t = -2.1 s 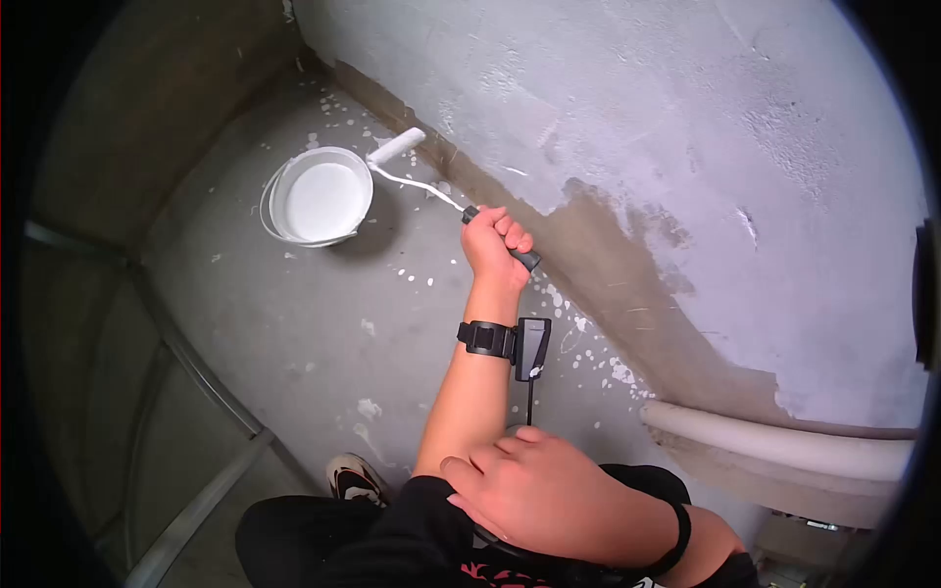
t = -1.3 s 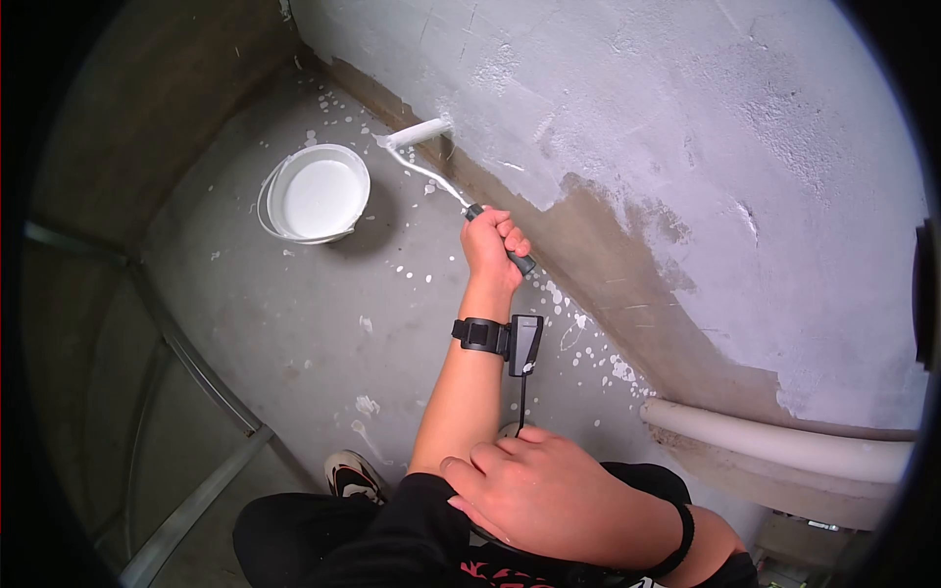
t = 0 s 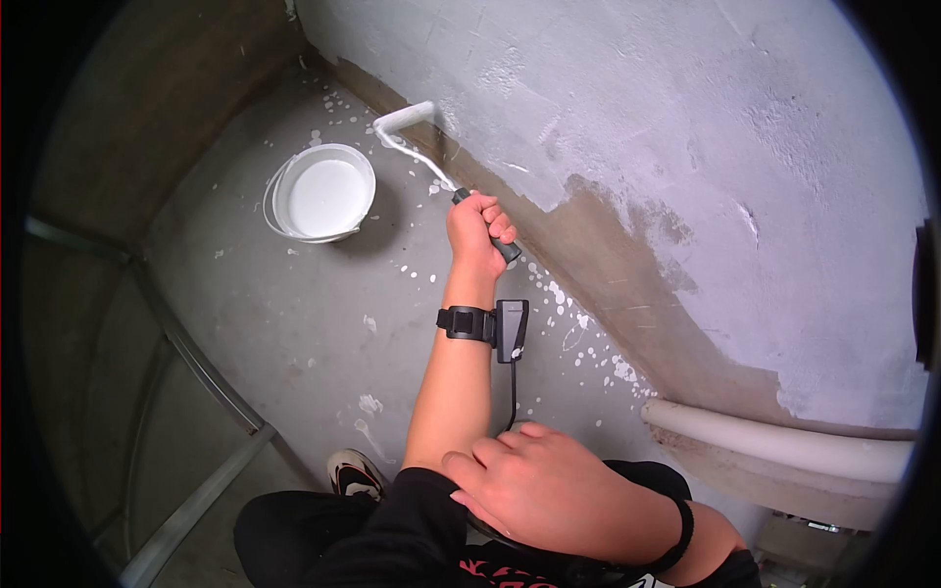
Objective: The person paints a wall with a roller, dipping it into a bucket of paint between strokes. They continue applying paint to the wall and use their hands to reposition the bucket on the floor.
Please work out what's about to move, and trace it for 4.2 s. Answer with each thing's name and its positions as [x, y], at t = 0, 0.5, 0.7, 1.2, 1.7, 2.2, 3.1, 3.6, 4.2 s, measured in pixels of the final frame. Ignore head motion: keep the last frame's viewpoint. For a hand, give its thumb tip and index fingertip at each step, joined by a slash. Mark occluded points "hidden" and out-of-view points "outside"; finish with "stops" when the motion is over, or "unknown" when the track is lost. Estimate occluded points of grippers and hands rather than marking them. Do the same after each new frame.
small paint roller with dark handle: [434, 166] [441, 166] [446, 165] [441, 166] [439, 167] [426, 130] [569, 264] [486, 179] [533, 203]
left hand: [491, 197]/[480, 205] [499, 204]/[487, 212] [498, 203]/[484, 208] [501, 204]/[490, 210] [502, 209]/[487, 210] [455, 171]/[451, 179] [587, 328]/[572, 324] [518, 228]/[515, 235] [569, 263]/[557, 266]
right hand: [479, 490]/[481, 474] [469, 495]/[473, 469] [471, 495]/[473, 468] [466, 494]/[470, 468] [461, 494]/[464, 469] [471, 492]/[476, 469] [459, 504]/[463, 484] [503, 495]/[498, 478] [509, 495]/[507, 481]

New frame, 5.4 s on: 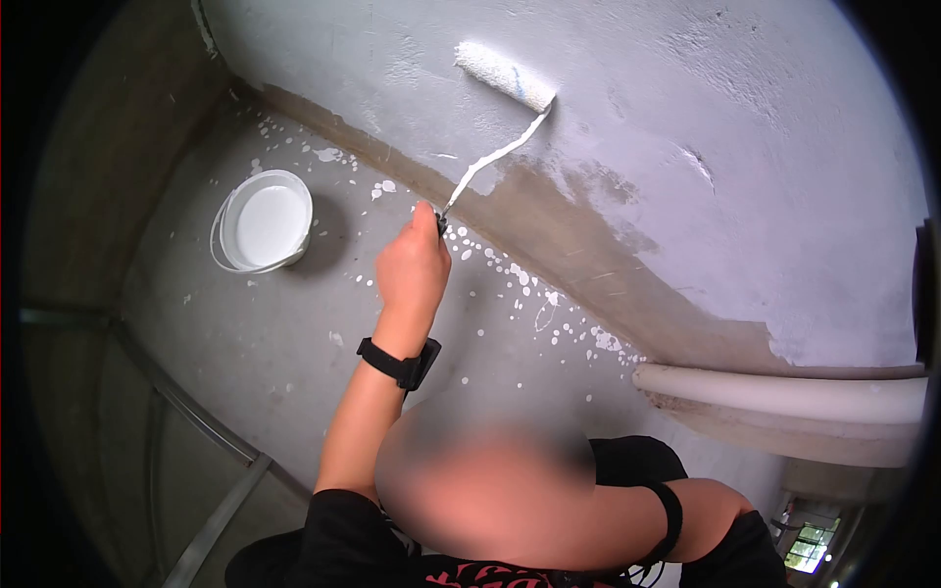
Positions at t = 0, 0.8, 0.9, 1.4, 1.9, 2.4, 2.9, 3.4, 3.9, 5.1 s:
small paint roller with dark handle: [478, 165] [442, 244] [439, 246] [465, 246] [484, 237] [484, 242] [473, 254] [525, 212] [470, 231] [418, 194]
left hand: [429, 237]/[424, 230] [395, 286]/[393, 287] [392, 288]/[391, 290] [427, 281]/[418, 294] [448, 279]/[435, 289] [454, 285]/[439, 287] [447, 302]/[431, 303] [481, 272]/[464, 273] [439, 272]/[425, 276] [451, 226]/[445, 250]
right hand: [462, 504]/[445, 486] [462, 505]/[453, 492] [463, 504]/[454, 491] [478, 500]/[463, 483] [471, 503]/[459, 481] [458, 504]/[451, 487] [458, 516]/[449, 500] [449, 497]/[436, 479] [464, 503]/[448, 487] [476, 515]/[470, 498]

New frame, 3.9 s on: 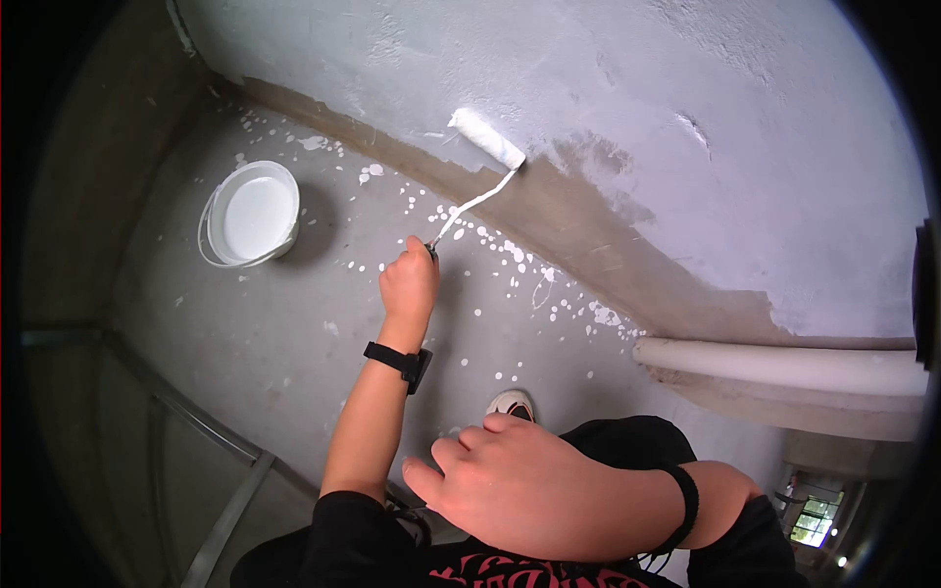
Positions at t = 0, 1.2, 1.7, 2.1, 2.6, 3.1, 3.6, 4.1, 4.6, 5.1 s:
small paint roller with dark handle: [462, 209] [406, 172] [473, 206] [528, 243] [552, 239] [532, 171] [592, 194] [525, 143] [482, 139] [476, 135]
left hand: [432, 252]/[417, 257] [441, 202]/[437, 228] [513, 241]/[505, 265] [566, 283]/[551, 302] [567, 302]/[562, 326] [523, 244]/[501, 297] [577, 254]/[535, 297] [502, 203]/[474, 258] [453, 212]/[426, 245] [442, 222]/[406, 239]
right hand: [471, 489]/[454, 473] [485, 501]/[477, 484] [490, 509]/[476, 490] [475, 529]/[461, 509] [462, 558]/[460, 532] [377, 576]/[406, 573] outside/[462, 574] [437, 570]/[450, 559] [450, 575]/[462, 553] [434, 561]/[445, 546]

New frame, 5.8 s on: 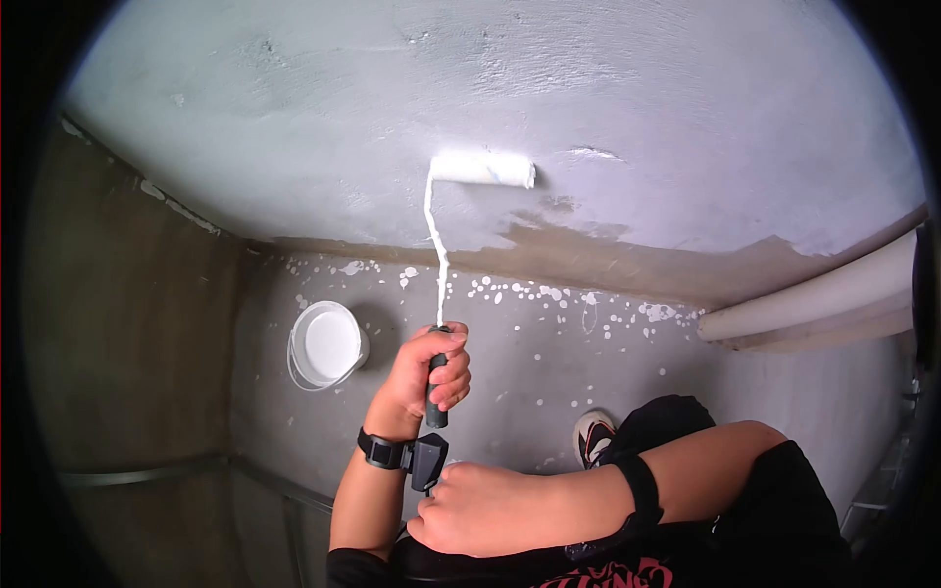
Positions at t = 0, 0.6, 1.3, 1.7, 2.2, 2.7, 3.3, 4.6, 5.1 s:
small paint roller with dark handle: [443, 262] [475, 298] [525, 288] [527, 283] [533, 276] [500, 307] [323, 372] [315, 366] [341, 353]
left hand: [456, 333]/[440, 353] [485, 355]/[473, 374] [538, 357]/[522, 366] [539, 357]/[522, 366] [540, 354]/[523, 364] [479, 366]/[467, 382] [326, 408]/[319, 427] [335, 403]/[322, 391] [344, 371]/[349, 362]
right hand: [443, 526]/[457, 519] [446, 512]/[454, 505] [466, 504]/[478, 494] [466, 510]/[478, 500] [461, 512]/[474, 504] [457, 537]/[456, 531] [456, 556]/[455, 557] [309, 357]/[330, 332] [351, 337]/[359, 353]

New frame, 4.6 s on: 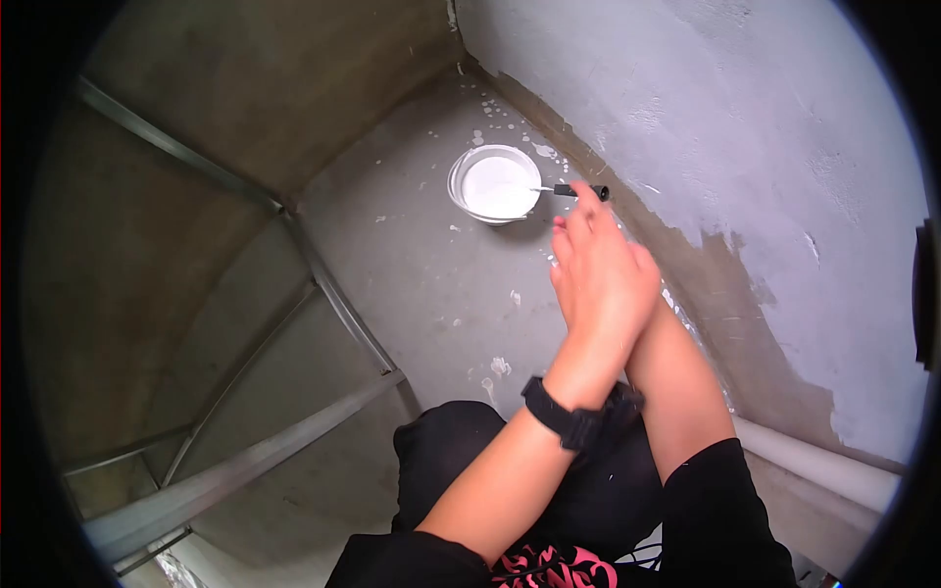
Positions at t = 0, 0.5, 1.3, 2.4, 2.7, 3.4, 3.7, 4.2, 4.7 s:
left hand: [617, 231]/[594, 213] [631, 216]/[623, 214] [685, 266]/[681, 265] [695, 265]/[689, 269] [691, 261]/[685, 264] [684, 253]/[678, 259] [679, 250]/[670, 257] [685, 267]/[677, 276] [684, 263]/[673, 271]
right hand: [565, 179]/[579, 179] [556, 198]/[548, 214] [575, 246]/[587, 238] [590, 242]/[603, 234] [613, 250]/[601, 238] [593, 267]/[596, 271] [587, 270]/[589, 272] [617, 261]/[595, 242] [585, 250]/[594, 240]

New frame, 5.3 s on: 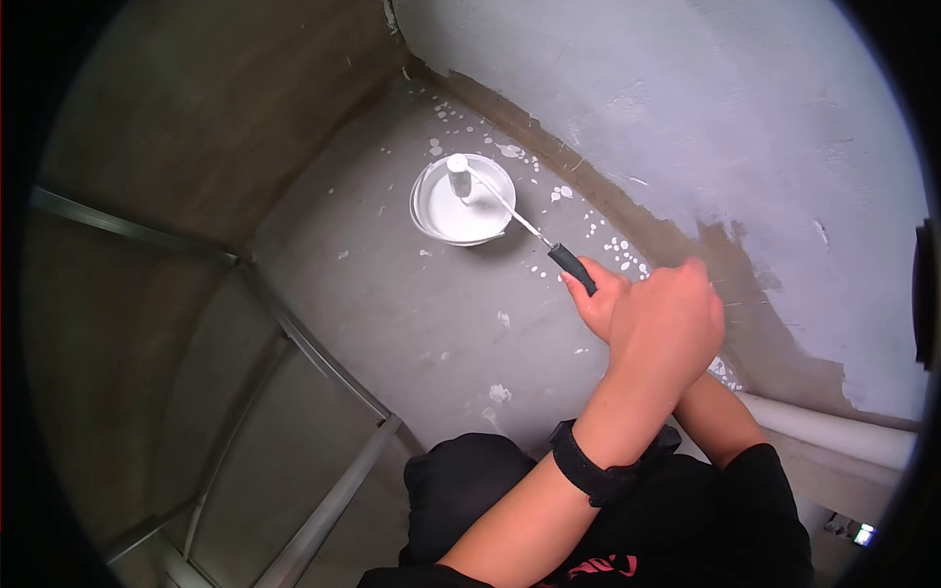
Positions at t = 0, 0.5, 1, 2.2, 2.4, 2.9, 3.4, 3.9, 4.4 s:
small paint roller with dark handle: [531, 228] [528, 223] [529, 223] [530, 224] [530, 223] [529, 220] [530, 213] [531, 208] [522, 231]
right hand: [570, 276]/[576, 263] [573, 272]/[581, 258] [569, 277]/[575, 264] [569, 279]/[577, 270] [570, 281]/[577, 270] [567, 277]/[575, 267] [570, 271]/[576, 266] [573, 264]/[567, 279] [568, 278]/[564, 289]

